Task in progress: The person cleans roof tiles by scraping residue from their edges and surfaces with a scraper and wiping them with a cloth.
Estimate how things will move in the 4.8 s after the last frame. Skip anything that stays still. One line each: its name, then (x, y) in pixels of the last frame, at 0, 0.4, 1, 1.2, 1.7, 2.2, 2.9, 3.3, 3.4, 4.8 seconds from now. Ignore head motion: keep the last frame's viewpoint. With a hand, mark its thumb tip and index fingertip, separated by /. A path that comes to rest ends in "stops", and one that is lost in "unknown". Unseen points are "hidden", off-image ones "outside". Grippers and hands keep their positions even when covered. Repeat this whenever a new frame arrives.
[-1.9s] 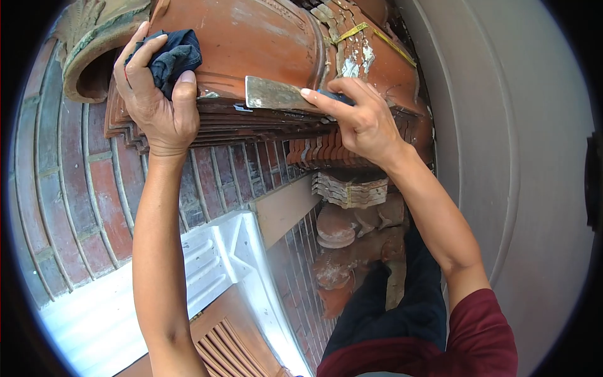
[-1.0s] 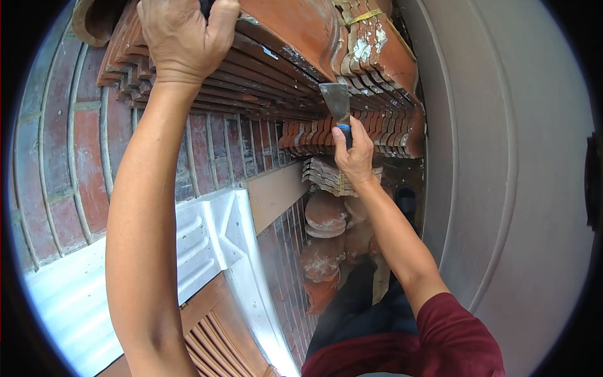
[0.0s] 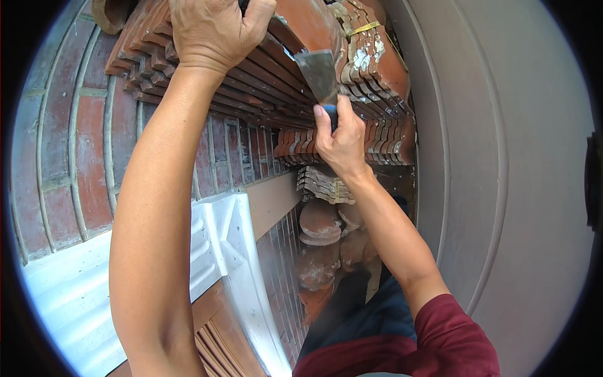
metal scraper with blue handle: (324, 90) (323, 88) (324, 95) (318, 87) (330, 97) (318, 56) (326, 81) (312, 80) (321, 86) (335, 105)
dark blue cloth: (243, 5) (243, 2) outside outside outside outside outside outside outside hidden
right hand: (318, 107)/(327, 104) (314, 107)/(327, 111) (318, 111)/(328, 113) (313, 106)/(324, 108) (323, 111)/(331, 111) (318, 66)/(335, 88) (316, 90)/(336, 100) (310, 90)/(329, 96) (315, 94)/(333, 102) (328, 105)/(333, 111)

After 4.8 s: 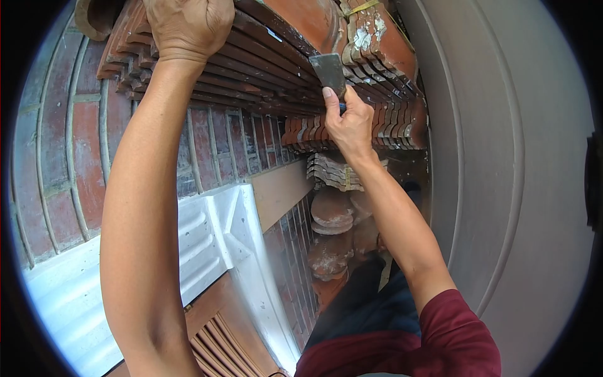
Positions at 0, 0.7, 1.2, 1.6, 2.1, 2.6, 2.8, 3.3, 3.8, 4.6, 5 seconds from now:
metal scraper with blue handle: (334, 87) (361, 119) (402, 239) (426, 232) (429, 232) (427, 232) (428, 229) (434, 228) (426, 181) (365, 112) (363, 68)
dark blue cloth: hidden hidden outside (296, 45) (272, 28) (270, 27) (330, 76) (308, 49) (212, 42) outside outside
left hand: outside outside outside (293, 48)/(270, 44) (272, 29)/(260, 38) (271, 29)/(266, 33) (331, 80)/(327, 79) (312, 42)/(302, 51) (205, 44)/(185, 15) outside outside
right hand: (327, 87)/(333, 93) (353, 125)/(355, 130) (393, 242)/(395, 242) (417, 236)/(419, 237) (421, 237)/(423, 238) (419, 238)/(421, 239) (418, 233)/(420, 235) (426, 233)/(427, 234) (424, 191)/(426, 170) (359, 117)/(360, 118) (354, 75)/(365, 51)

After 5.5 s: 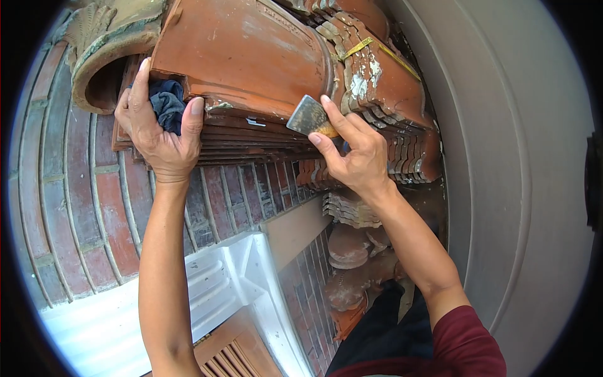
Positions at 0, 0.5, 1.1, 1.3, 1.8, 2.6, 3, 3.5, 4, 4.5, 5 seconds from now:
metal scraper with blue handle: (325, 127) (321, 131) (323, 130) (324, 129) (298, 111) (328, 123) (331, 137) (335, 140) (332, 136) (357, 152) (347, 141)
right hand: (311, 138)/(322, 95) (306, 140)/(317, 97) (312, 138)/(317, 96) (314, 138)/(314, 105) (297, 116)/(286, 99) (319, 130)/(312, 105) (315, 139)/(334, 133) (315, 138)/(337, 146) (310, 135)/(332, 140) (341, 150)/(357, 156) (323, 138)/(346, 145)

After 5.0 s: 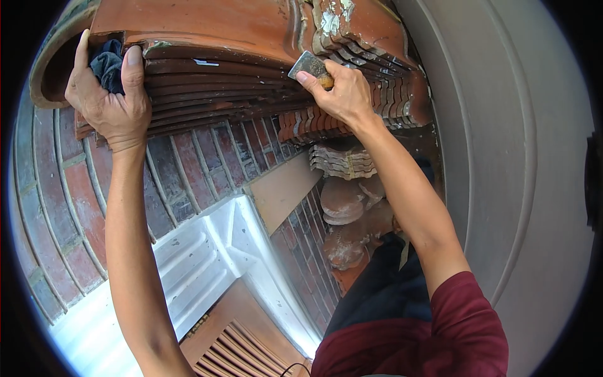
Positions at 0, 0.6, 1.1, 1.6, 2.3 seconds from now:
metal scraper with blue handle: (322, 78) (310, 67) (271, 55) (348, 97) (337, 85)
right hand: (293, 77)/(322, 84) (293, 51)/(325, 79) (265, 45)/(294, 76) (333, 94)/(353, 99) (329, 84)/(336, 82)

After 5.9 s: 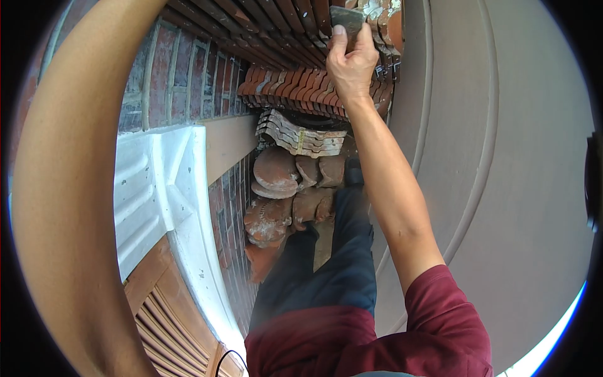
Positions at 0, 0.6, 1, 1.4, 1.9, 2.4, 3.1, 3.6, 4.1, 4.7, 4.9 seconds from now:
metal scraper with blue handle: hidden hidden (355, 37) (355, 40) (355, 19) (354, 30) (357, 26) outside (339, 18) (349, 10) (350, 10)

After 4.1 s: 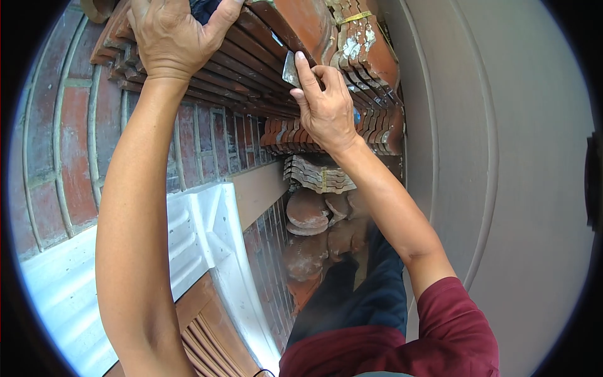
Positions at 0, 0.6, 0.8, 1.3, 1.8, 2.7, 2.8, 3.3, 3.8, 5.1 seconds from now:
metal scraper with blue handle: (309, 81) (311, 75) (313, 75) (319, 80) (311, 68) (311, 62) (315, 66) (303, 51) (303, 54) (284, 71)
dark blue cloth: (204, 8) (200, 2) (201, 2) outside outside stops
right hand: (295, 88)/(296, 56) (283, 85)/(287, 53) (283, 84)/(288, 55) (287, 88)/(293, 61) (278, 73)/(282, 47) (287, 66)/(283, 36) (292, 71)/(290, 43) (285, 62)/(289, 43) (288, 65)/(293, 47) (274, 83)/(275, 63)

